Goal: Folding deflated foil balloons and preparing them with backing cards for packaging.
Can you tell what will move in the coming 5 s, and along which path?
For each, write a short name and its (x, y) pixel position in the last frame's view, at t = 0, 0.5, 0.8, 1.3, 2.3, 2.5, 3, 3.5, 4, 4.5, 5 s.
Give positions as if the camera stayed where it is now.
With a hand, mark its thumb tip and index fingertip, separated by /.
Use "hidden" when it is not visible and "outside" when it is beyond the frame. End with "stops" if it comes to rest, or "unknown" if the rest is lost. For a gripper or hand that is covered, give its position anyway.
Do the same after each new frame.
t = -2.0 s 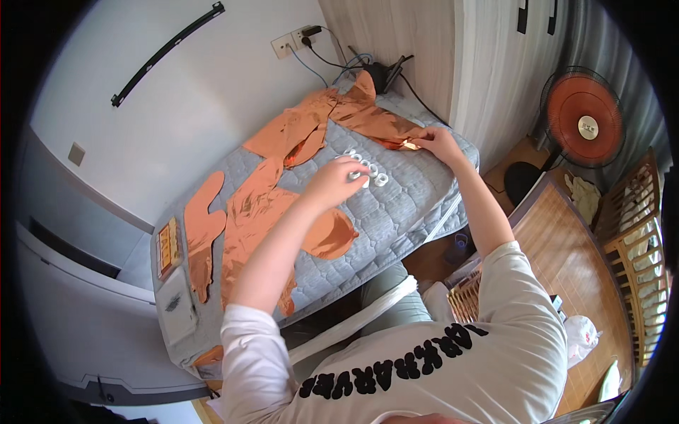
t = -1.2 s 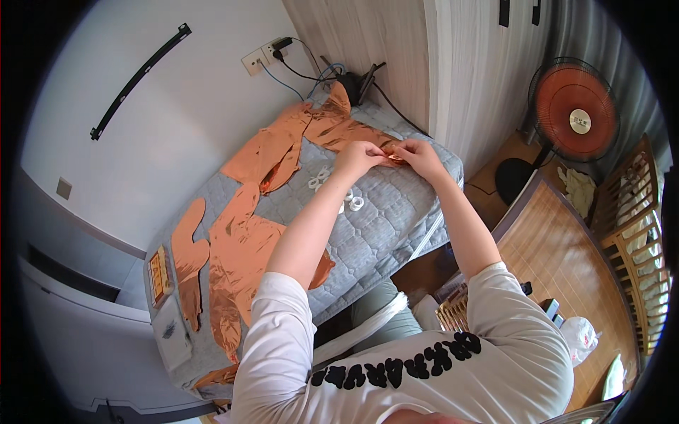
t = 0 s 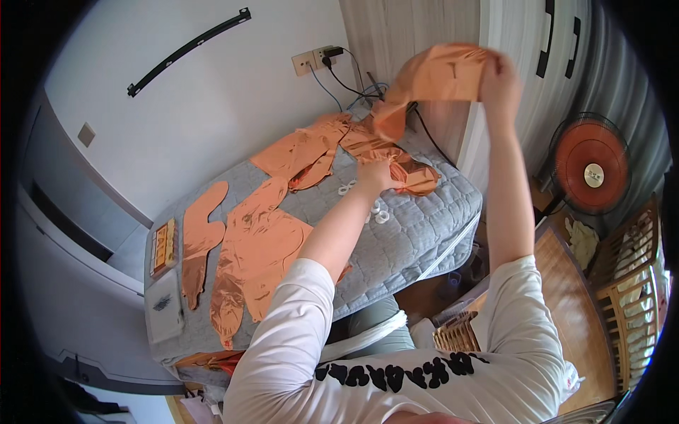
narrow rose-gold foil letter balloon: (437, 74) (499, 123) (483, 71) (256, 118) (269, 258) (254, 244) (263, 249) (266, 260) stops
wide rose-gold foil letter balloon: (263, 237) (263, 237) (263, 237) (263, 237) (263, 237) (263, 237) (263, 237) (263, 237) (266, 263) stops
left hand: (403, 187)/(389, 158) (294, 145)/(299, 134) (238, 248)/(235, 232) (276, 281)/(266, 255) (249, 237)/(249, 230) (241, 218)/(239, 216) (250, 231)/(236, 210) (256, 280)/(243, 250) stops
right hand: (488, 57)/(487, 51) (525, 25)/(512, 20) outside (243, 215)/(225, 223) (286, 302)/(278, 293) (284, 310)/(275, 302) (268, 317)/(256, 300) (290, 265)/(281, 241) (312, 223)/(320, 232) (319, 239)/(305, 231) (352, 233)/(339, 236)

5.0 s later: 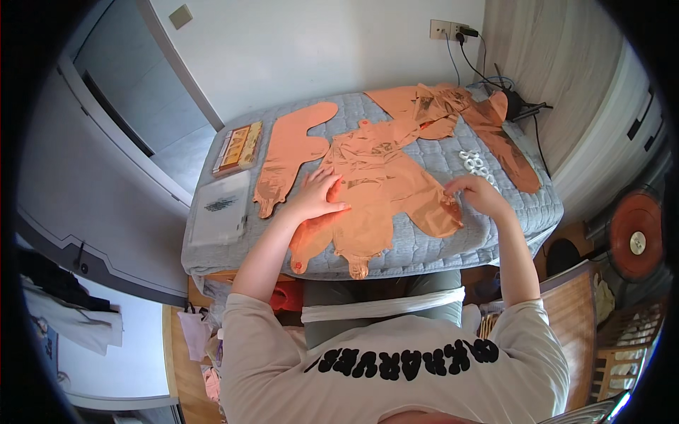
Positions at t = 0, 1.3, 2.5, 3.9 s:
left hand: (344, 209)/(337, 174) (344, 194)/(343, 161) (344, 193)/(344, 161) (348, 199)/(349, 166)
right hand: (461, 196)/(449, 195) (414, 190)/(410, 180) (418, 189)/(410, 179) (420, 190)/(411, 180)

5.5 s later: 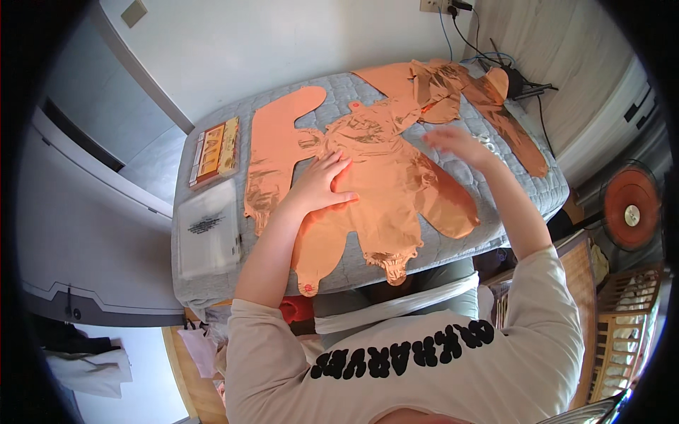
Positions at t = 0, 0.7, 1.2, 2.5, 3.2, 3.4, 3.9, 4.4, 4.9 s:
wide rose-gold foil letter balloon: (371, 189) (371, 189) (371, 189) (370, 191) (366, 194) (368, 193) (365, 191) (359, 189) (349, 191)
left hand: (351, 195)/(348, 158) (358, 198)/(352, 158) (360, 197)/(354, 156) (356, 193)/(351, 156) (355, 197)/(350, 158) (355, 194)/(350, 156) (354, 192)/(351, 155) (361, 137)/(373, 128) (372, 126)/(374, 117)
right hand: (431, 140)/(425, 142) (395, 104)/(411, 82) (357, 127)/(357, 102) (396, 166)/(394, 166) (378, 171)/(382, 142) (375, 171)/(378, 140) unknown

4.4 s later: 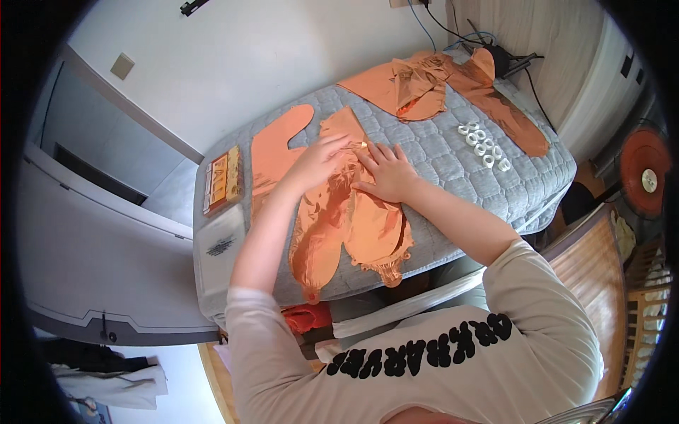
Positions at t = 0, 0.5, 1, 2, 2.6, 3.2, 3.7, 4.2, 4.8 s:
left hand: (341, 150)/(352, 139) (355, 136)/(356, 126) (363, 139)/(353, 118) (358, 129)/(348, 113) (386, 219)/(389, 210) (384, 229)/(390, 213) (339, 258)/(344, 237) (353, 233)/(360, 224) (375, 245)/(363, 203)

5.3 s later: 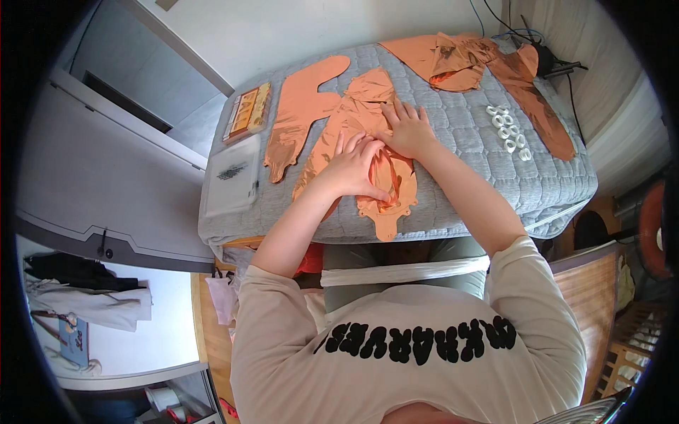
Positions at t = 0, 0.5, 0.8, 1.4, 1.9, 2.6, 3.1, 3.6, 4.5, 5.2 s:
wide rose-gold foil letter balloon: (364, 152) (363, 151) (362, 153) (363, 156) (360, 153) (384, 149) (389, 157) (390, 158) (390, 164) (383, 157)
left hand: (384, 200)/(380, 142) (381, 213)/(378, 177) (370, 229)/(381, 207) (323, 225)/(334, 242) (275, 208)/(305, 215) (391, 176)/(398, 173) (370, 139)/(369, 117) (381, 141)/(373, 117) (386, 147)/(385, 121) (362, 127)/(361, 105)

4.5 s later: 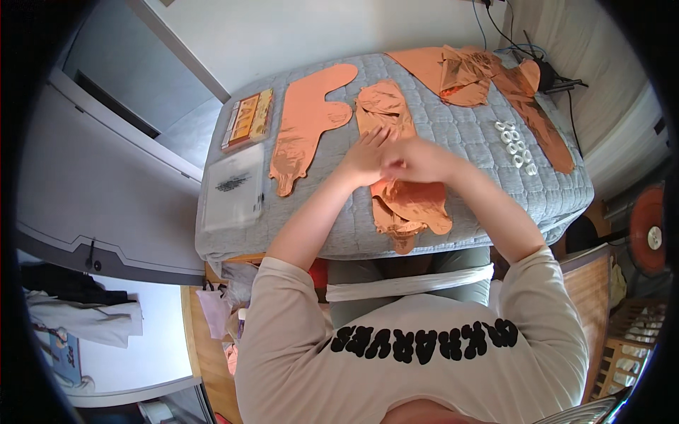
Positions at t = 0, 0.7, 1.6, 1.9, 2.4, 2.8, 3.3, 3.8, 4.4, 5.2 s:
left hand: (394, 160)/(391, 133) (371, 139)/(369, 117) (367, 135)/(356, 105) (392, 156)/(393, 134) (397, 161)/(394, 137) (405, 172)/(401, 139) (410, 188)/(401, 139) (400, 165)/(402, 141) (409, 175)/(401, 139) (408, 177)/(401, 139)
right hand: (388, 168)/(384, 164) (383, 210)/(369, 195) (382, 210)/(367, 195) (386, 213)/(370, 197) (416, 142)/(414, 140) (417, 153)/(416, 145) (444, 195)/(427, 185) (406, 198)/(398, 188) (415, 191)/(413, 183) (417, 225)/(401, 158)

